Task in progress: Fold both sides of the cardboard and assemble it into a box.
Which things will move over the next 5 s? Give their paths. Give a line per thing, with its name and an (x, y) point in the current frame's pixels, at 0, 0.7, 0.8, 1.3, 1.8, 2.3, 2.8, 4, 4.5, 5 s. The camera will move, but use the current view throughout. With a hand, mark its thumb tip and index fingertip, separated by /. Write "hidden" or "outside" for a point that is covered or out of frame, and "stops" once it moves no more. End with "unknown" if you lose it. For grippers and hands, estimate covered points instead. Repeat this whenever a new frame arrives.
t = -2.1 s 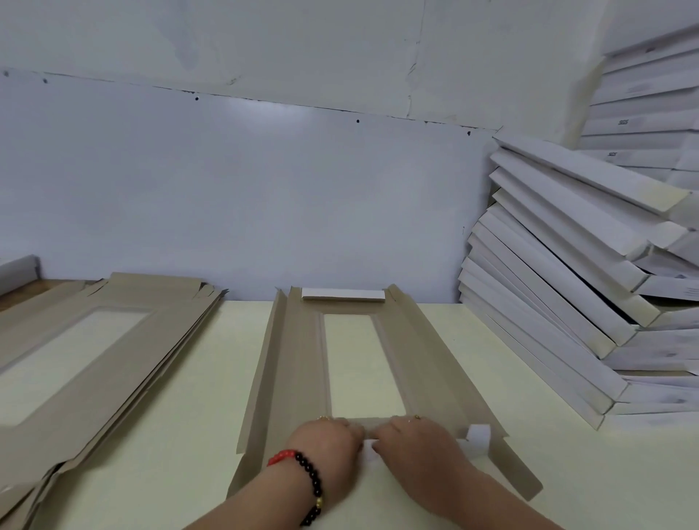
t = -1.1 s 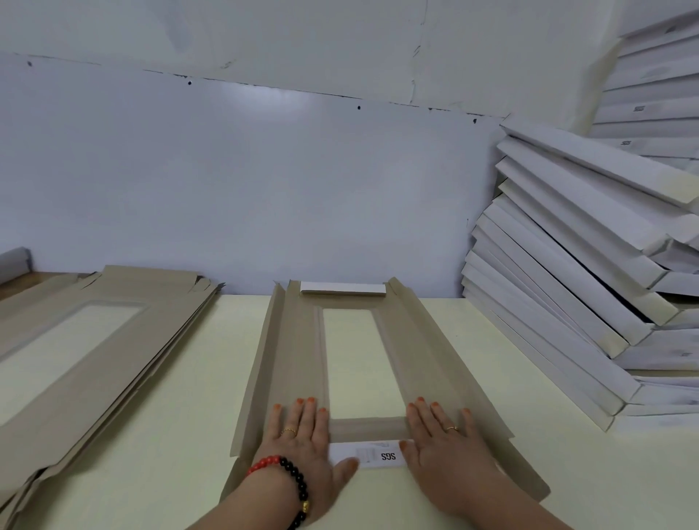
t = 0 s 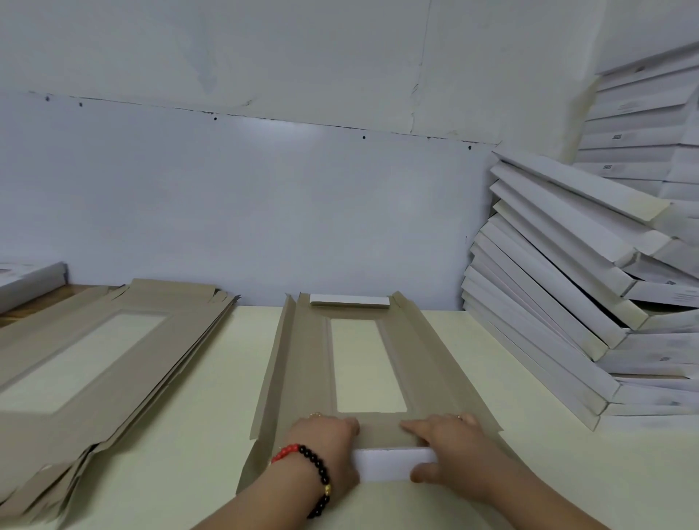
left hand: (343, 455)/(351, 429) (371, 474)/(360, 440) (332, 443)/(314, 392) (292, 398)/(287, 395) (287, 398)/(292, 397) (305, 388)/(309, 392) (282, 399)/(297, 393) (290, 484)/(314, 448) (282, 474)/(306, 465) (299, 498)/(299, 497)
right hand: (406, 463)/(397, 416) (428, 484)/(424, 471) (462, 424)/(465, 384) (460, 415)/(459, 399) (447, 413)/(442, 398) (442, 409)/(440, 419) (445, 417)/(443, 411) (470, 476)/(457, 478) (474, 470)/(462, 488) (468, 472)/(465, 499)

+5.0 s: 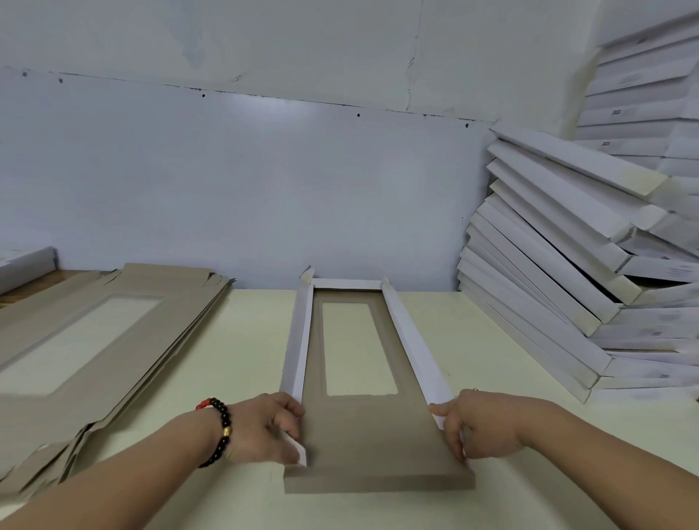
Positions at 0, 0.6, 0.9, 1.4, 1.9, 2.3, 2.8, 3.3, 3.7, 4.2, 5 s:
left hand: (297, 471)/(297, 470) (304, 414)/(304, 412) (302, 420)/(317, 408) (304, 415)/(329, 396) (288, 420)/(311, 416) (294, 455)/(317, 409) (301, 400)/(305, 394) (303, 396)/(306, 411) (317, 411)/(312, 419) (307, 417)/(329, 414) (301, 413)/(307, 411)
right hand: (462, 444)/(459, 469) (442, 426)/(449, 432) (433, 413)/(437, 418) (447, 418)/(420, 405) (492, 451)/(439, 427) (462, 474)/(439, 440) (446, 409)/(442, 390) (444, 402)/(442, 411) (430, 407)/(426, 410) (369, 462)/(376, 451) (413, 419)/(420, 421)

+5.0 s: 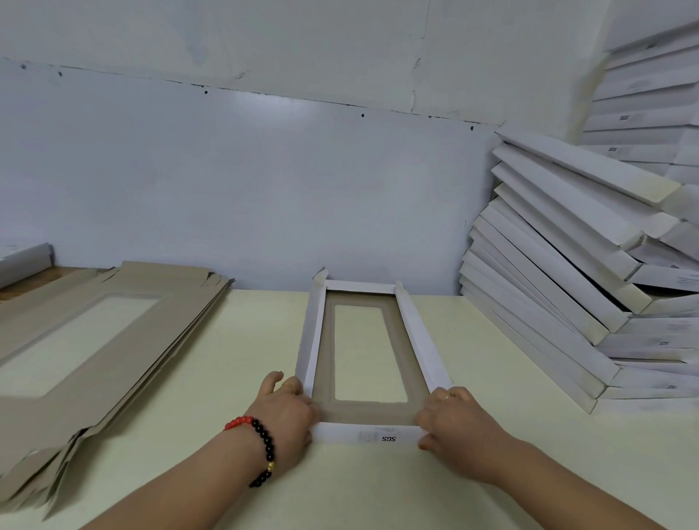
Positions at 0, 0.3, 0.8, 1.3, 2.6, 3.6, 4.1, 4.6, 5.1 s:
left hand: (301, 420)/(307, 417) (303, 421)/(309, 423) (303, 423)/(330, 412) (303, 395)/(333, 370) (312, 422)/(330, 423) (311, 415)/(327, 422) (302, 415)/(323, 412) (311, 400)/(306, 383) (304, 404)/(306, 392)
right hand: (416, 428)/(423, 429) (420, 427)/(426, 429) (368, 434)/(364, 427) (368, 436)/(360, 426) (365, 434)/(364, 428) (366, 434)/(360, 428) (336, 415)/(350, 421) (348, 401)/(339, 404) (339, 398)/(330, 399)

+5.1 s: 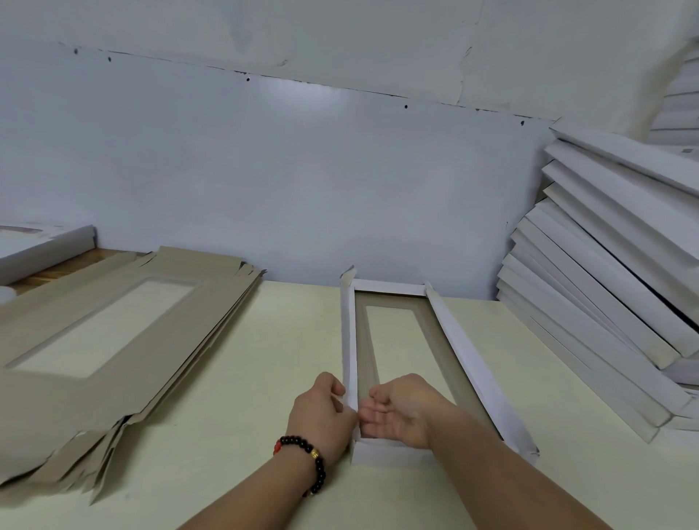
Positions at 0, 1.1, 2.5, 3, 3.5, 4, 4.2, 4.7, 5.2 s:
left hand: (341, 407)/(343, 394) (348, 405)/(353, 386) (300, 391)/(306, 384) (398, 438)/(408, 431) (355, 425)/(367, 424) (328, 442)/(356, 435) (326, 444)/(353, 434) (319, 468)/(348, 452) (350, 465)/(354, 451)
right hand: (376, 403)/(365, 403) (350, 432)/(355, 406) (437, 476)/(454, 467) (414, 474)/(435, 474) (416, 474)/(411, 470) (399, 451)/(394, 398) (398, 455)/(397, 407) (353, 469)/(359, 455) (358, 453)/(370, 445)

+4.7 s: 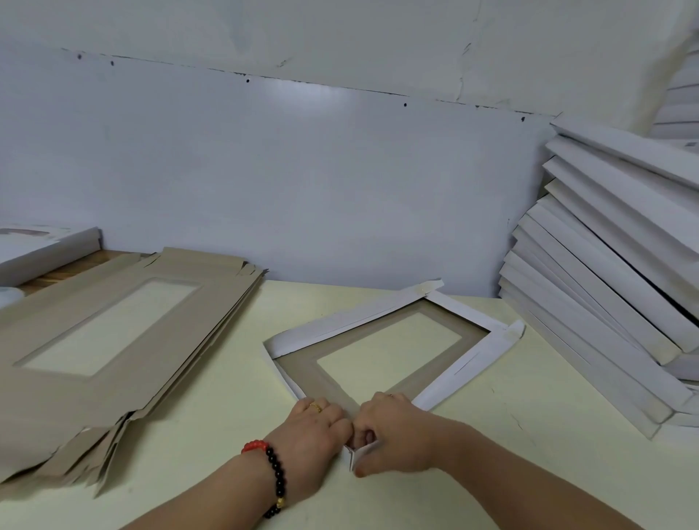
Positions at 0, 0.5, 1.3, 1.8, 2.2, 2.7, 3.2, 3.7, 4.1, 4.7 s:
cardboard box blank with window: (392, 356) (392, 356) (391, 365) (358, 366) (388, 357) (391, 357) (391, 342) stops
left hand: (318, 463)/(346, 448) (348, 461)/(352, 446) (269, 432)/(259, 426) (383, 425)/(394, 412) (336, 379)/(351, 380) (370, 428)/(385, 436) (346, 405)/(359, 406) (350, 430)/(359, 425) (363, 441)/(371, 432) (366, 440)/(360, 440)
right hand: (351, 465)/(357, 451) (356, 449)/(368, 441) (485, 402)/(489, 408) (433, 426)/(434, 424) (472, 458)/(446, 443) (458, 448)/(445, 445) (459, 517)/(457, 495) (447, 507)/(433, 506) outside/(422, 508) (423, 462)/(375, 443)

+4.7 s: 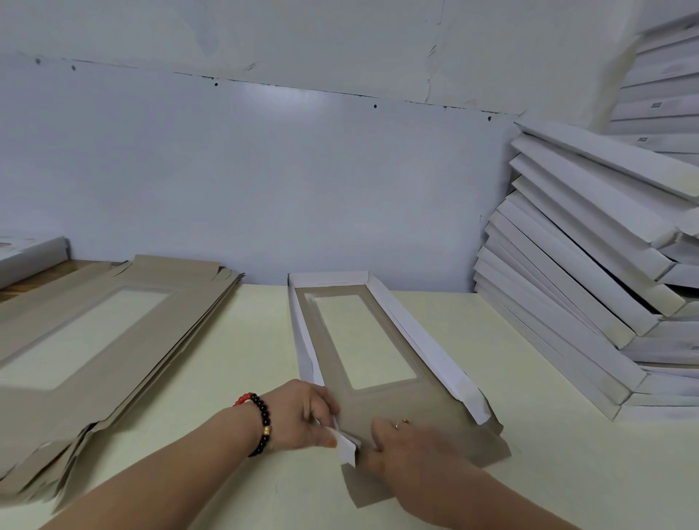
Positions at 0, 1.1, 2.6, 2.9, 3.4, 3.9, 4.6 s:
cardboard box blank with window: (358, 339) (371, 335) (370, 335) (372, 335) (365, 334) stops
left hand: (338, 438)/(333, 438) (340, 419)/(352, 405) (357, 410)/(352, 406) (359, 407)/(352, 404) (339, 398)/(327, 397) (325, 424)/(346, 408) (337, 421)/(340, 411)
right hand: (395, 456)/(347, 440) (425, 462)/(381, 457) (460, 409)/(481, 410) (471, 400)/(467, 409) (446, 396)/(438, 395) (439, 396)/(428, 394) (444, 397)/(446, 403)

